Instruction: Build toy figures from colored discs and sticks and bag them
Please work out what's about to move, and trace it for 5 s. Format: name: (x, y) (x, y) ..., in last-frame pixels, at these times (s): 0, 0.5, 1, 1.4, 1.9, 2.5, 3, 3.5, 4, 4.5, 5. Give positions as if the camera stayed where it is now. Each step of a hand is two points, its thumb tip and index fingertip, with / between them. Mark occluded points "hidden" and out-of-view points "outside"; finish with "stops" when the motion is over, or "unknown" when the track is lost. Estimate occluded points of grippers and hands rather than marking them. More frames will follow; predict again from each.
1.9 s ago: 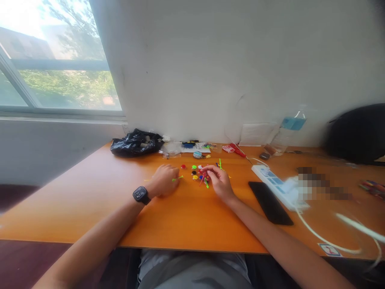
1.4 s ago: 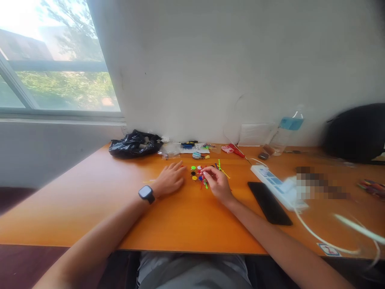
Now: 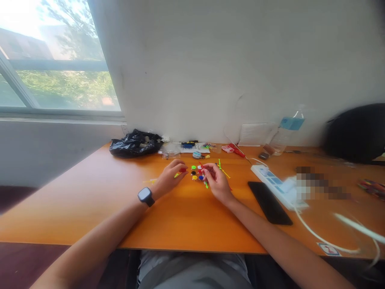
red disc: (182, 170) (189, 176) (189, 177) (190, 179) (191, 180) (189, 180) (190, 177) (190, 177) (191, 177) (192, 178) (193, 180)
red stick: (203, 173) (202, 171) (205, 167) (201, 168) (201, 171) (201, 169) (199, 172) (198, 172) (198, 173) (197, 177) (196, 179)
left hand: (186, 171)/(188, 170) (194, 179)/(194, 177) (195, 181)/(193, 177) (195, 183)/(194, 179) (196, 186)/(194, 181) (195, 186)/(189, 181) (195, 183)/(193, 179) (196, 183)/(194, 178) (196, 183)/(195, 178) (197, 184)/(197, 178) (198, 183)/(199, 180)
right hand: (204, 169)/(203, 168) (205, 169)/(203, 169) (206, 170)/(205, 170) (204, 172)/(202, 168) (204, 175)/(202, 170) (202, 172)/(201, 174) (200, 175)/(199, 171) (200, 175)/(200, 171) (201, 174)/(200, 170) (198, 176)/(197, 178) (197, 180)/(196, 182)

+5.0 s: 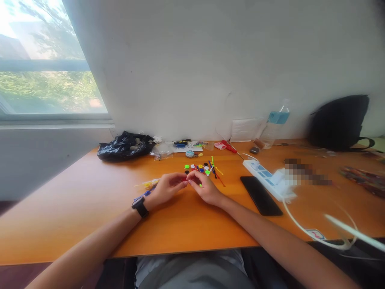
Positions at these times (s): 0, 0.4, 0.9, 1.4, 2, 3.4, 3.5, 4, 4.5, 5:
red stick: (188, 179) (188, 179) (187, 182) (185, 184) (194, 169) (190, 174) (186, 175) (183, 179) (182, 180) (184, 176)
left hand: (189, 183)/(191, 180) (188, 183)/(190, 180) (185, 185)/(187, 184) (184, 187)/(186, 186) (184, 180)/(184, 179) (182, 178)/(181, 175) stops
right hand: (188, 180)/(188, 181) (189, 181)/(188, 183) (189, 183)/(188, 186) (188, 184)/(187, 186) (193, 174)/(190, 163) (197, 166)/(191, 177) (197, 166)/(190, 177) (197, 168)/(188, 178) (197, 167)/(187, 179) (197, 168)/(188, 174)

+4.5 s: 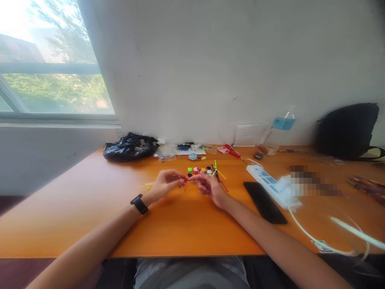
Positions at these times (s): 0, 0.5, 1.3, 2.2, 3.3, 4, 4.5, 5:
red disc: (184, 181) (184, 180) (183, 180) (184, 179) (187, 190) (181, 201) (178, 202) (182, 203)
red stick: (186, 183) (187, 179) (185, 180) (186, 180) (184, 187) (178, 201) (177, 202) hidden
green disc-and-stick figure: hidden hidden hidden hidden (169, 183) (171, 185) (181, 188) (185, 198)
blue disc-and-stick figure: hidden hidden hidden hidden hidden (154, 195) (166, 196) (177, 200)
black disc-and-stick figure: hidden hidden hidden hidden hidden (161, 192) (171, 192) (179, 196)
left hand: (186, 182)/(185, 180) (186, 181)/(186, 179) (186, 181)/(185, 179) (186, 181)/(185, 179) (180, 185)/(183, 181) (163, 206)/(169, 180) (176, 208)/(183, 185) (182, 204)/(191, 198)
right hand: (201, 171)/(191, 181) (201, 171)/(192, 177) (202, 168)/(191, 181) (202, 169)/(190, 182) (187, 191)/(188, 192) (185, 199)/(186, 201) (185, 202)/(180, 189) (185, 203)/(184, 199)

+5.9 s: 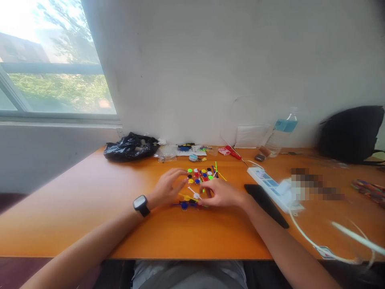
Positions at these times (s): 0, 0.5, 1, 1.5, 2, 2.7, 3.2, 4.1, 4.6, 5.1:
small clear plastic bag: (167, 152) (166, 152) (165, 148) (182, 161) (187, 155) (190, 138) (187, 137) (191, 132) (186, 131) (193, 147)
left hand: (185, 181)/(190, 176) (159, 159)/(161, 157) (161, 136)/(162, 136) (185, 155)/(190, 153) (189, 145)/(195, 140) (182, 141)/(181, 140) (179, 136)/(178, 138) (181, 127)/(183, 120) (177, 123)/(177, 119) (194, 156)/(201, 132)
right hand: (200, 203)/(204, 197) (196, 186)/(202, 190) (194, 174)/(196, 175) (188, 159)/(187, 156) (190, 154)/(187, 159) (198, 133)/(203, 135) (204, 135)/(201, 136) (214, 134)/(188, 124) (207, 128)/(188, 127) (194, 136)/(185, 139)

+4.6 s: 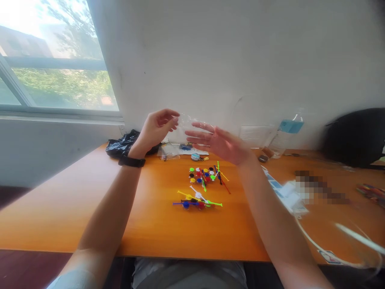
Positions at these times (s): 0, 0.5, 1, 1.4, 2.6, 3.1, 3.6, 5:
white disc-and-stick figure: (198, 195) (198, 195) (198, 195) (198, 195) (198, 195) (199, 193) (196, 148) (190, 149)
small clear plastic bag: (190, 128) (197, 146) (192, 143) (192, 145) (175, 148) (175, 148) (175, 149) (183, 147)
left hand: (182, 121)/(181, 117) (197, 155)/(205, 130) (190, 156)/(192, 138) (194, 158)/(201, 139) (179, 159)/(182, 146) (178, 161)/(183, 147) (177, 161)/(183, 148) (184, 157)/(190, 145)
right hand: (213, 126)/(192, 125) (198, 134)/(189, 137) (208, 152)/(204, 145) (200, 144)/(205, 145) (194, 189)/(190, 187) (191, 191)/(190, 188) (203, 140)/(203, 139) (195, 147)/(195, 151)

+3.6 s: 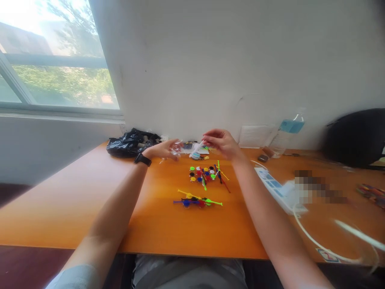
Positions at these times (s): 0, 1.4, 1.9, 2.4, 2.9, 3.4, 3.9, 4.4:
yellow disc-and-stick figure: (189, 195) (189, 195) (188, 195) (189, 177) (191, 150) (194, 143) hidden hidden
small clear plastic bag: (176, 148) (184, 145) (181, 147) (179, 147) (178, 146) (183, 144) stops
left hand: (179, 160)/(185, 146) (186, 156)/(191, 144) (184, 157)/(189, 146) (183, 157)/(188, 145) (180, 156)/(187, 145) (184, 156)/(191, 147) (185, 156)/(196, 144) (183, 155)/(195, 142)
right hand: (205, 139)/(205, 137) (197, 146)/(197, 149) (186, 195)/(183, 190) (183, 188)/(178, 185) (197, 140)/(196, 138) (200, 136)/(200, 135) (200, 140)/(197, 144) (199, 146)/(201, 147)

